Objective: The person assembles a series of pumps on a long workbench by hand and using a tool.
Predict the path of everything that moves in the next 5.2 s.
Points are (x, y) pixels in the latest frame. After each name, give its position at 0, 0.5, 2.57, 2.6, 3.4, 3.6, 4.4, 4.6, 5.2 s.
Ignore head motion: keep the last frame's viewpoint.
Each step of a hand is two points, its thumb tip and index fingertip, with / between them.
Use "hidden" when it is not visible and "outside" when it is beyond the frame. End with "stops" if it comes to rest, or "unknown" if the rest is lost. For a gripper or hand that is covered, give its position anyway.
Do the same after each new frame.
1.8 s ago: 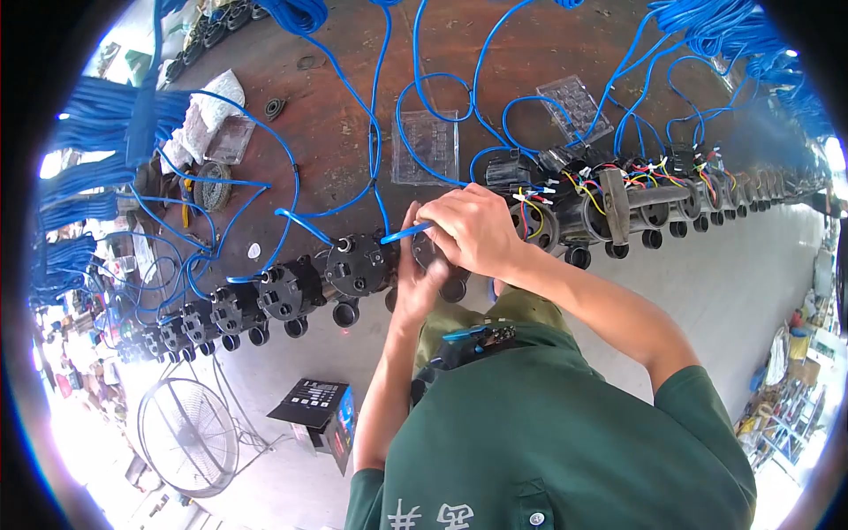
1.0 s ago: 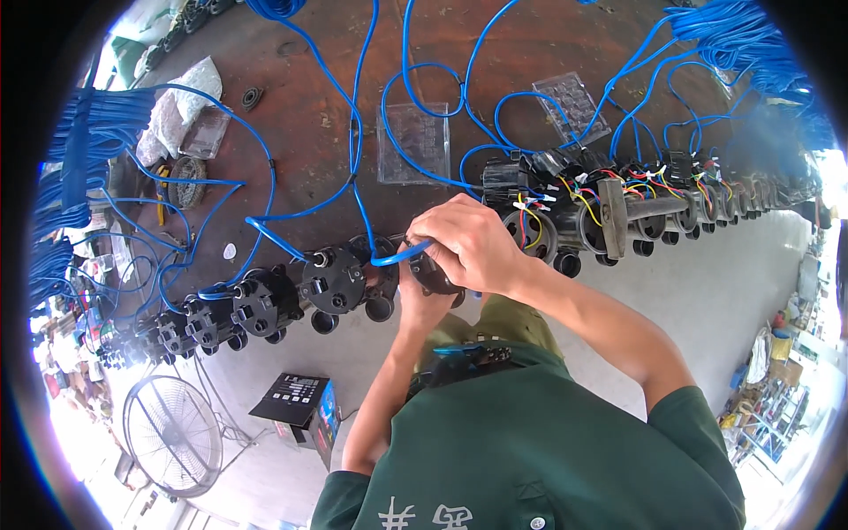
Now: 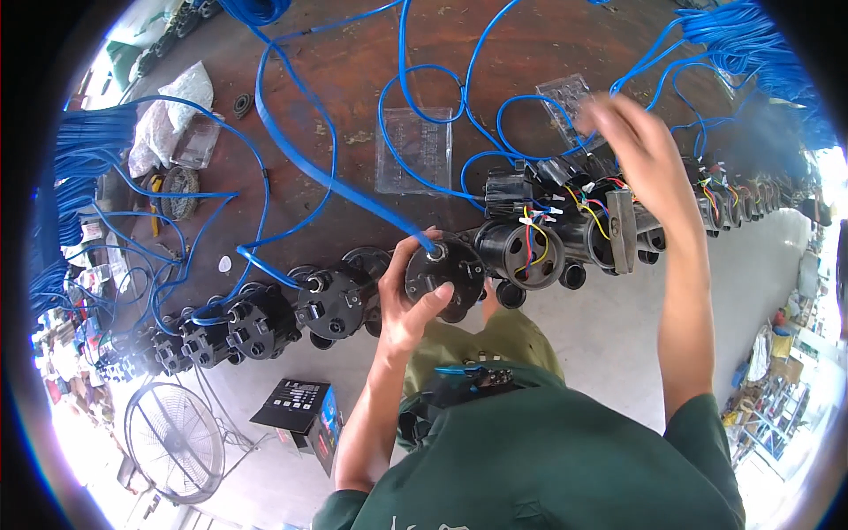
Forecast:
steel hammer: (624, 231) (627, 230) (533, 233) (550, 250) (531, 243) (558, 270) (551, 320) (552, 309) (624, 254)
left hand: (450, 289)/(434, 236) (450, 290)/(432, 234) (487, 288)/(435, 228) (486, 287)/(434, 228) (477, 288)/(414, 232) (464, 313)/(421, 289) (476, 303)/(458, 276) (472, 306)/(455, 276) (465, 313)/(453, 289)
right hand: (594, 115)/(585, 112) (651, 231)/(648, 209) (537, 297)/(541, 277) (536, 305)/(539, 281) (532, 293)/(547, 281) (548, 316)/(559, 324) (537, 353)/(547, 352) (537, 347)/(545, 347) (588, 298)/(589, 296)

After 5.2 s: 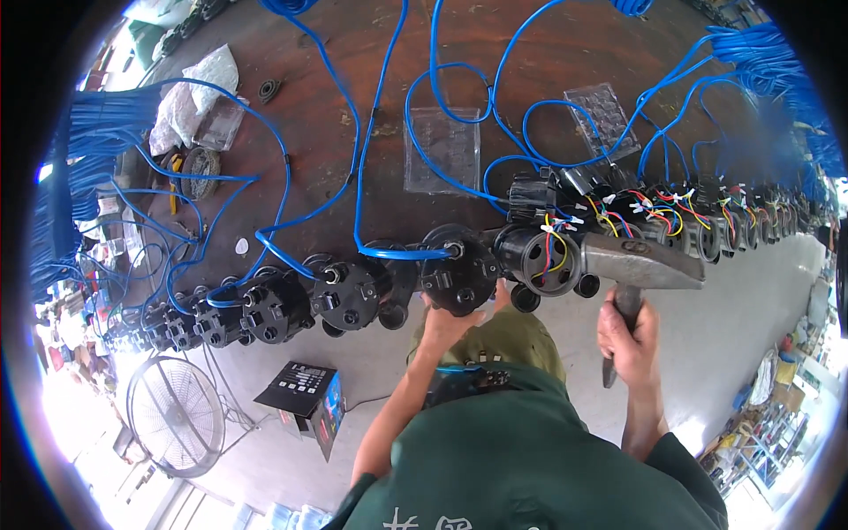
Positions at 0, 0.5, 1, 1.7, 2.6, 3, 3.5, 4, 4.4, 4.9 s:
steel hammer: (637, 269) (621, 280) (685, 298) (696, 258) stops
black pump cap with blue cable: (531, 196) (531, 196) (531, 196) (541, 169) (591, 216) (579, 222) (584, 217) (585, 222) (569, 240) (552, 257)
left hand: (477, 313)/(466, 288) (471, 317)/(460, 294) (545, 334)/(545, 316) (521, 196)/(526, 140) (587, 249)/(562, 233) (560, 246)/(547, 231) (579, 253)/(551, 223) (574, 259)/(542, 229) (558, 269)/(514, 230) (559, 278)/(517, 227)
right hand: (599, 310)/(600, 308) (585, 324)/(590, 325) (686, 320)/(699, 317) (698, 250)/(704, 225) (587, 162)/(574, 181) (587, 163)/(570, 179) (587, 156)/(573, 172) (589, 157)/(575, 174) (577, 178)/(563, 193) (553, 222)/(547, 223)

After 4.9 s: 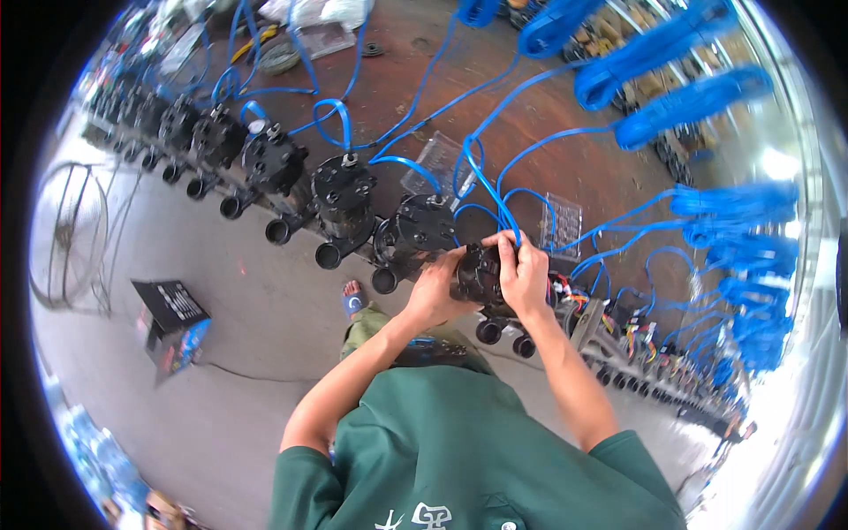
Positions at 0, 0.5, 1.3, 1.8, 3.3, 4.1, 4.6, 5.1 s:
steel hammer: (587, 329) (587, 329) (582, 332) (578, 333) (573, 271) (544, 283) (526, 344) (519, 361)
black pump cap with blue cable: (482, 274) (475, 277) (498, 272) (503, 270) (494, 274) (495, 272) (495, 263) (495, 263)
left hand: (474, 306)/(464, 248) (462, 308)/(451, 256) (489, 282)/(482, 254) (493, 281)/(487, 251) (493, 306)/(486, 244) (483, 302)/(475, 237) (438, 324)/(433, 313) (431, 325)/(426, 312)
right hand: (502, 236)/(495, 241) (482, 245)/(487, 245) (593, 350)/(599, 324) (551, 346)/(561, 324) (559, 300)/(563, 294) (532, 311)/(538, 314) (512, 361)/(512, 374) (506, 376)/(507, 386)

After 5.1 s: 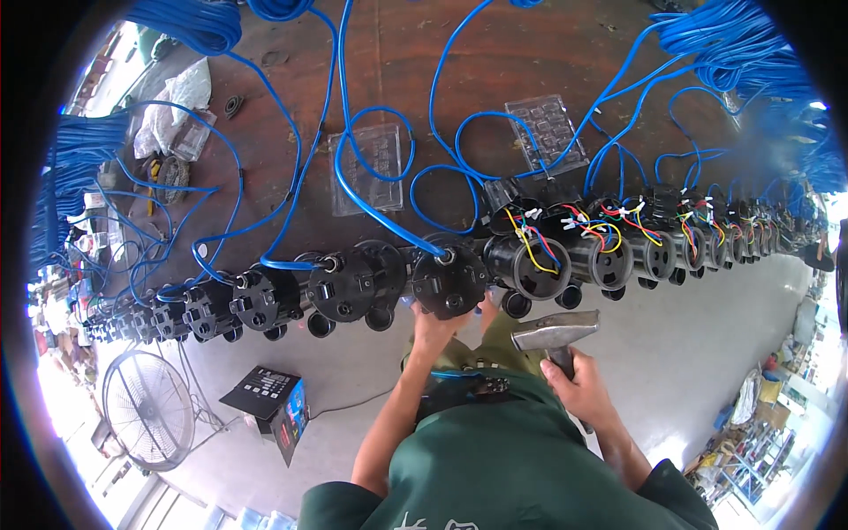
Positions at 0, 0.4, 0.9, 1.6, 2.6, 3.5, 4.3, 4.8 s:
steel hammer: (556, 334) (658, 290) (658, 253) (677, 258) stops
black pump cap with blue cable: (502, 199) (502, 199) (497, 192) (589, 217) (553, 256) (557, 262) (542, 271) (548, 269)
left hand: (462, 314)/(453, 301) (571, 282)/(562, 278) (504, 207)/(488, 186) (555, 233)/(539, 188) (552, 290)/(521, 253) (559, 304)/(509, 251) (523, 300)/(503, 238) (541, 276)/(516, 231)
right hand: (544, 363)/(552, 368) (658, 310)/(676, 300) (670, 268)/(681, 245) (579, 165)/(563, 179) (564, 205)/(562, 201) (575, 213)/(571, 203) (536, 246)/(546, 224) (676, 238)/(678, 214)

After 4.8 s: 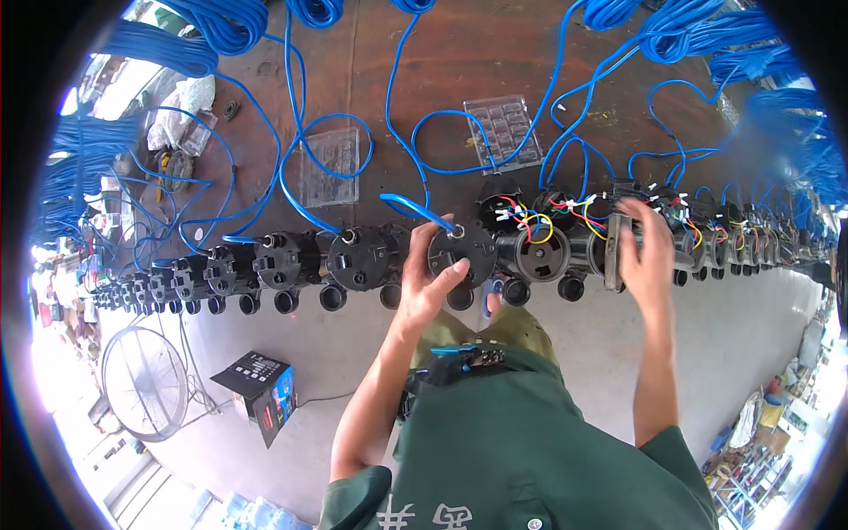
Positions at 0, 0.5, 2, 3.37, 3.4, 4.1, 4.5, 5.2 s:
steel hammer: (616, 252) (630, 276) (507, 286) (509, 267) (513, 271) (525, 364) (549, 288) (609, 330)
left hand: (461, 262)/(445, 220) (466, 267)/(454, 221) (494, 290)/(457, 220) (487, 284)/(446, 215) (484, 283)/(441, 214) (483, 299)/(469, 283) (478, 300)/(462, 276) (470, 327)/(460, 312)
right hand: (628, 230)/(629, 203) (630, 299)/(639, 281) (490, 314)/(491, 283) (525, 296)/(536, 282) (523, 303)/(532, 292) (531, 381)/(537, 365) (540, 311)/(530, 327) (587, 352)/(591, 360)

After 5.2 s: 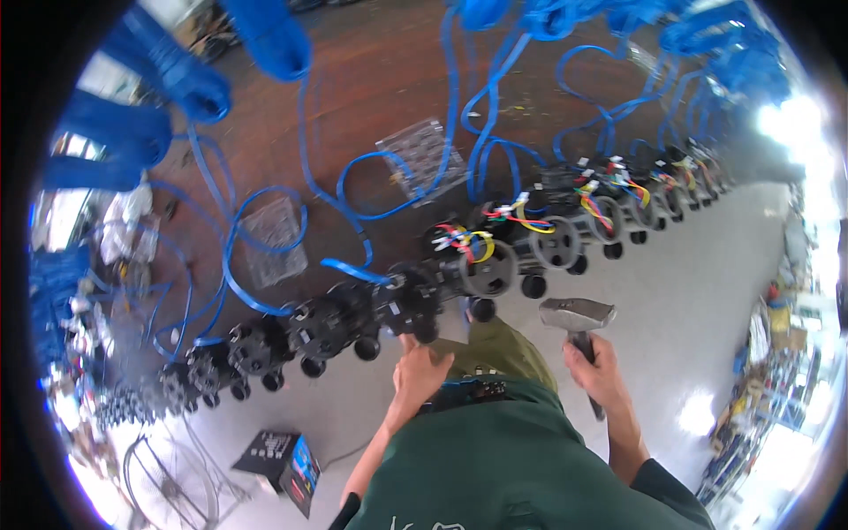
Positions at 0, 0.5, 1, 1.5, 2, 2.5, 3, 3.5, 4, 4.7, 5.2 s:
steel hammer: (578, 318) (601, 230) (622, 220) (624, 219) (624, 219) (624, 219) (624, 219) (624, 219) (624, 219) (621, 221) (556, 251)
black pump cap with blue cable: (444, 242) (422, 215) (416, 193) (481, 202) (514, 204) (498, 224) (496, 242) (489, 261) (479, 260) (480, 277) (473, 276)
left hand: (448, 355)/(434, 344) (417, 217)/(412, 213) (407, 203)/(408, 168) (478, 237)/(470, 181) (491, 235)/(485, 214) (486, 253)/(456, 232) (509, 295)/(478, 266) (484, 302)/(457, 262) (493, 261)/(461, 234) (495, 277)/(465, 252) (488, 272)/(461, 248)
right hand: (562, 346)/(569, 352) (614, 239)/(617, 218) (628, 228)/(629, 196) (483, 155)/(460, 184) (494, 168)/(487, 190) (480, 195)/(481, 203) (485, 205)/(482, 203) (472, 239)/(473, 227) (603, 194)/(590, 166) (639, 240)/(647, 230) (572, 295)/(575, 296)

